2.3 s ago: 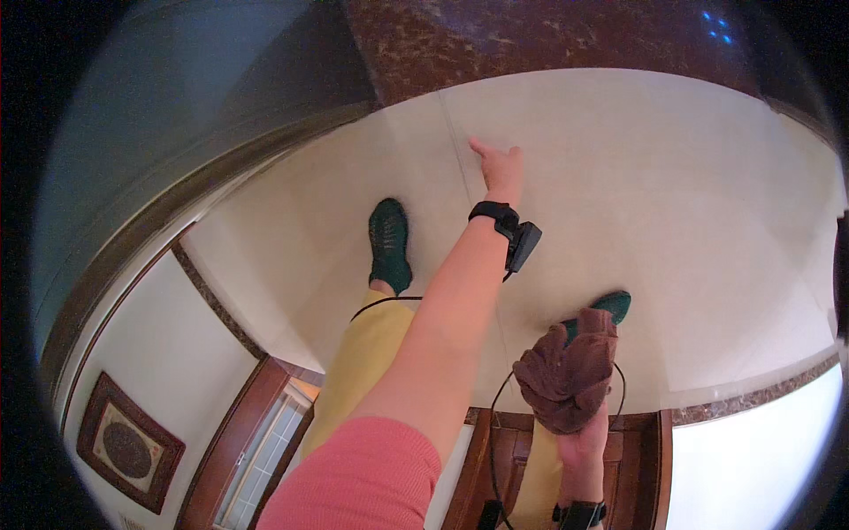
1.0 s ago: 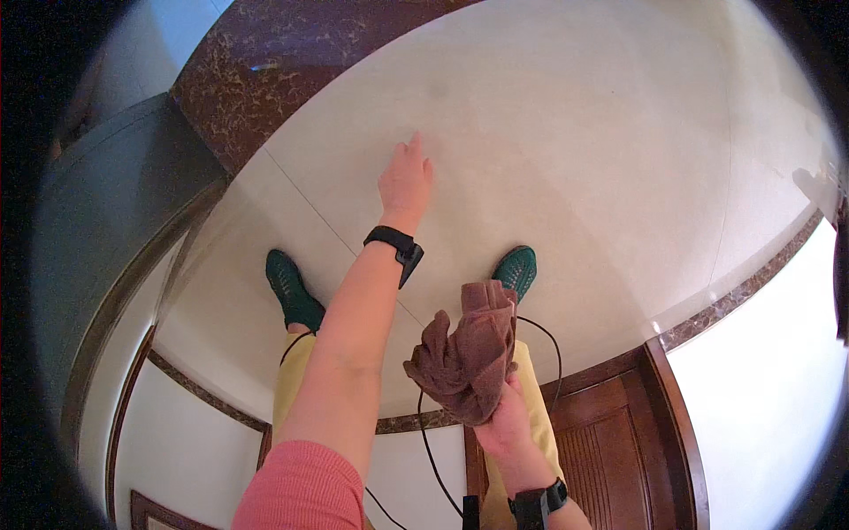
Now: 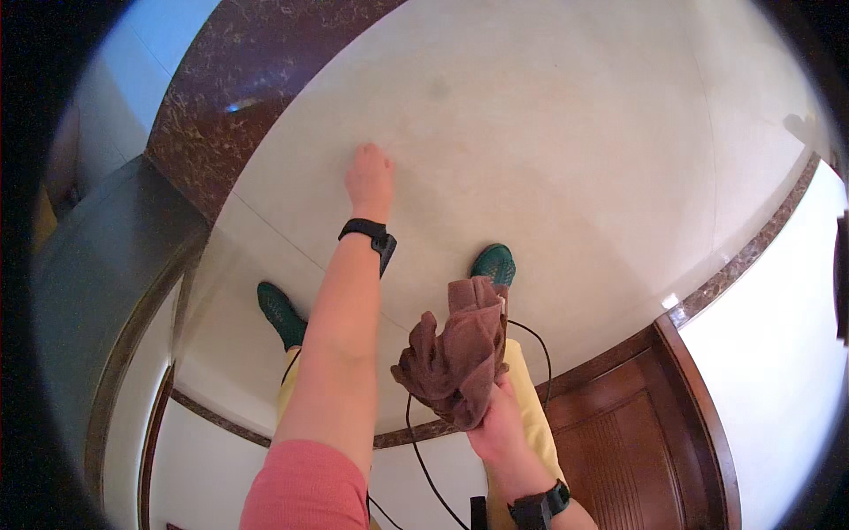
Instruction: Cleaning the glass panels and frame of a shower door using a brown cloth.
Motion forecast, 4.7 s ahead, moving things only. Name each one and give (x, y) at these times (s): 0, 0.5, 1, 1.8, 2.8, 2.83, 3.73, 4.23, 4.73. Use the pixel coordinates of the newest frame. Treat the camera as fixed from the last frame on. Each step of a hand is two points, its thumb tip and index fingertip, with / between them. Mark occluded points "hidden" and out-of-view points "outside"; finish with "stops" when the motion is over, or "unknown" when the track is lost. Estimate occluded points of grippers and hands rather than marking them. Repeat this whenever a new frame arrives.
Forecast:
left hand: (383, 159)/(379, 158) (383, 169)/(373, 168) (387, 164)/(382, 166) (380, 175)/(373, 175) (360, 187)/(357, 189) (359, 189)/(356, 190) (363, 180)/(359, 180) (309, 212)/(310, 215) (160, 332)/(165, 347)
right hand: (476, 369)/(475, 352) (472, 368)/(470, 349) (474, 368)/(471, 352) (470, 367)/(467, 349) (472, 364)/(467, 346) (472, 364)/(467, 346) (472, 365)/(470, 346) (469, 350)/(469, 332) (471, 351)/(470, 331)

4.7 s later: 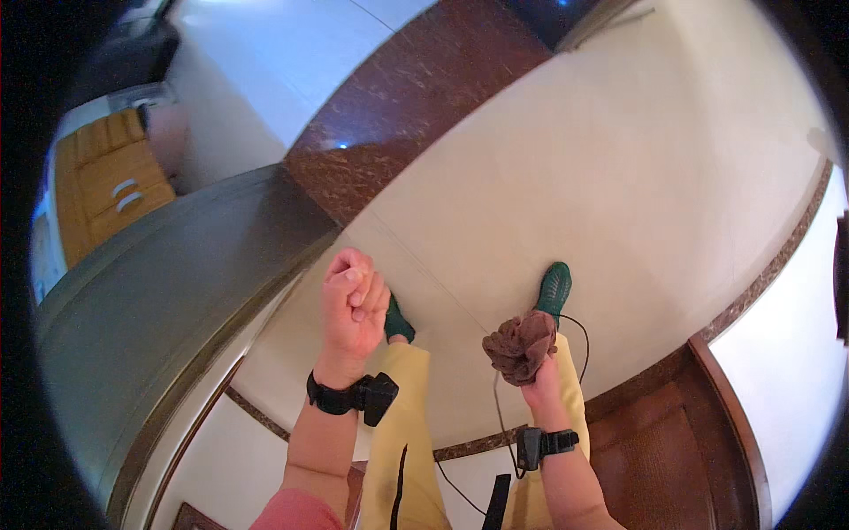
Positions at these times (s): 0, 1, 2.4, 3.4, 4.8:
brown cloth: (520, 346) (706, 152) hidden hidden hidden
right hand: (538, 339)/(537, 327) (741, 106)/(707, 95) unknown

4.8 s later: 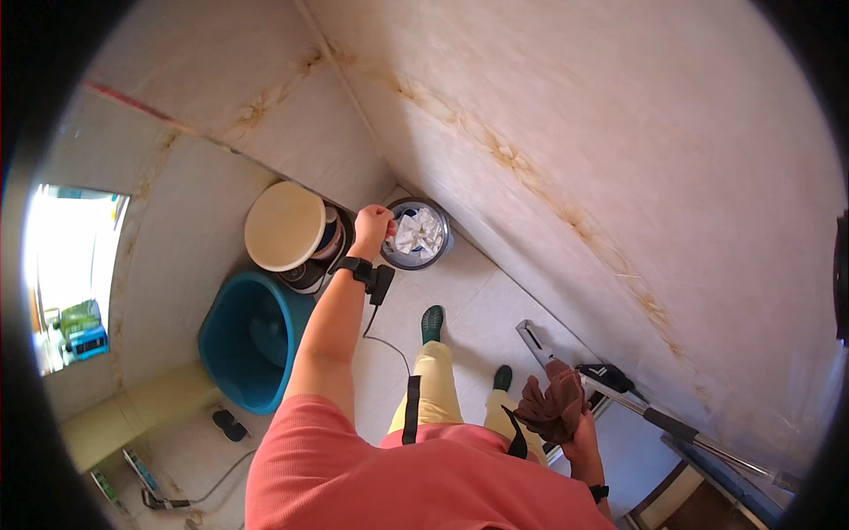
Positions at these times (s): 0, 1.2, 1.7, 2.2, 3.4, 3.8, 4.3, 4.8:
brown cloth: (550, 403) (542, 423) (567, 461) (574, 450) outside outside outside outside
left hand: (390, 211)/(392, 214) (350, 185)/(428, 190) (389, 182)/(381, 164) (330, 222)/(446, 201) (632, 523)/(636, 509) outside outside/(677, 528) (680, 526)/(676, 524)
right hand: (571, 399)/(567, 387) (570, 418)/(561, 403) (593, 460)/(586, 445) (602, 448)/(593, 435) outside outside outside outside

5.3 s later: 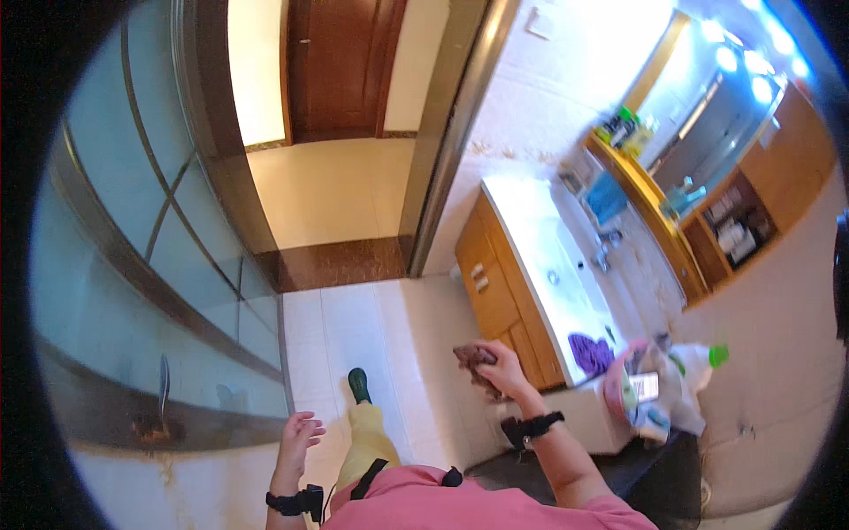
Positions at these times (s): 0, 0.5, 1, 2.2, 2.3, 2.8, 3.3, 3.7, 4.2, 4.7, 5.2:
brown cloth: (478, 366) outside (458, 143) outside (465, 74) outside (483, 34) (477, 50) (471, 36) outside (453, 140)
left hand: (314, 422)/(313, 414) (293, 281)/(295, 281) (296, 224)/(299, 226) (316, 194)/(319, 194) (317, 196)/(320, 196) (314, 205)/(317, 205) (297, 210)/(299, 212) (293, 205)/(295, 207) (308, 200)/(309, 200) (336, 165)/(340, 168) (329, 177)/(333, 178)
right hand: (484, 364)/(476, 343) (496, 8)/outside (459, 151)/(451, 141) (503, 1)/outside (463, 75)/(466, 72) outside (477, 45)/(476, 36) (474, 51)/(472, 41) (480, 36)/(479, 29) outside (454, 133)/(452, 129)

